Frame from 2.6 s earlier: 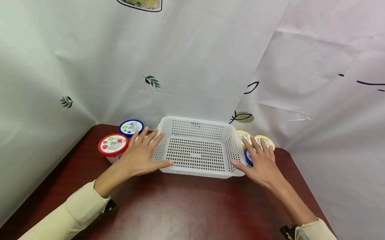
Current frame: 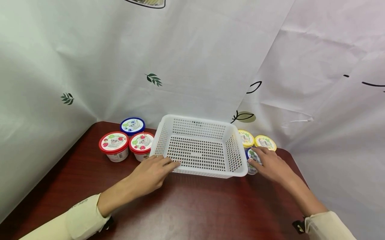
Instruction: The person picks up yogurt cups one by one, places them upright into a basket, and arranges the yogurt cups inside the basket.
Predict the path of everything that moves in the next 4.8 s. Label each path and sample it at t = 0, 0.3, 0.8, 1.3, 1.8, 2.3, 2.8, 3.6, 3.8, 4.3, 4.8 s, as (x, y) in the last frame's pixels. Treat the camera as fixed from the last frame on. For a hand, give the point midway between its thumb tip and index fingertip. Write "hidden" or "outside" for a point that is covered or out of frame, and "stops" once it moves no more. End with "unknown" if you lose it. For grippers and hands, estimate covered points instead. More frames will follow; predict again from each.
blue-lidded yogurt cup: (254, 161) (254, 161) (254, 161) (254, 161) (256, 162) (257, 163) (258, 165) (266, 159) (265, 154) (262, 145) (249, 145)
right hand: (249, 157) (249, 157) (248, 159) (246, 159) (246, 160) (247, 161) (251, 164) (259, 157) (258, 152) (253, 144) (239, 145)

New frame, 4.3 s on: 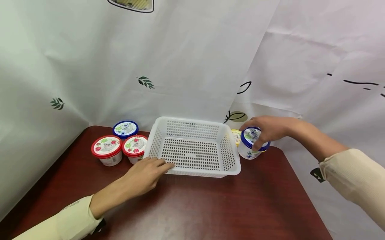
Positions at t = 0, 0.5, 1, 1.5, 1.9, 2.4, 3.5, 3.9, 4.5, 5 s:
blue-lidded yogurt cup: (253, 143) (240, 143) (230, 146) (222, 149) (219, 156) (217, 162) stops
right hand: (245, 142) (232, 144) (222, 147) (213, 149) (210, 156) (208, 162) (207, 162) (211, 158) (224, 150) (240, 149)

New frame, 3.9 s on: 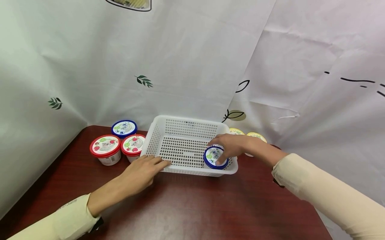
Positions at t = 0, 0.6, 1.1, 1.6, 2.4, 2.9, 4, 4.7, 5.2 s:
right hand: (210, 156) (222, 148) (239, 147) (248, 145) (253, 146) (254, 146) (255, 144) (254, 146) (252, 148)

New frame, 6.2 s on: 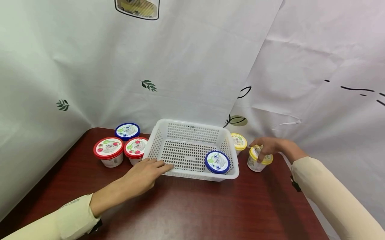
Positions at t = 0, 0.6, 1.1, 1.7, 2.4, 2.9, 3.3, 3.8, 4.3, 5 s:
yellow-lidded yogurt cup: (259, 159) (264, 154) (266, 147) (257, 142) (248, 139) (242, 137) (236, 135) (228, 134) (223, 136) (219, 139)
right hand: (254, 156) (260, 149) (261, 142) (251, 138) (241, 135) (234, 133) (228, 132) (221, 130) (216, 133) (211, 136)

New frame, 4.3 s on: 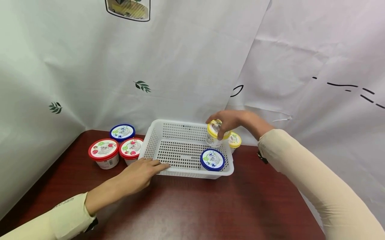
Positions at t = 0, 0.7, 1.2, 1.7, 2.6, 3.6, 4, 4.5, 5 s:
yellow-lidded yogurt cup: (217, 134) (214, 137) (213, 140) (212, 141) stops
right hand: (211, 131) (206, 135) (204, 137) (203, 138) (203, 139) (201, 140) (200, 141) (200, 140) (205, 138)

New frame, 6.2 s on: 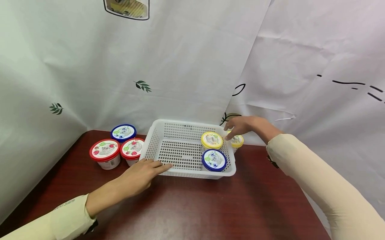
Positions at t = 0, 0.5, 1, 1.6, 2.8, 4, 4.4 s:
right hand: (223, 135) (228, 136) (231, 137) (229, 143) (225, 141) (228, 143) (229, 145)

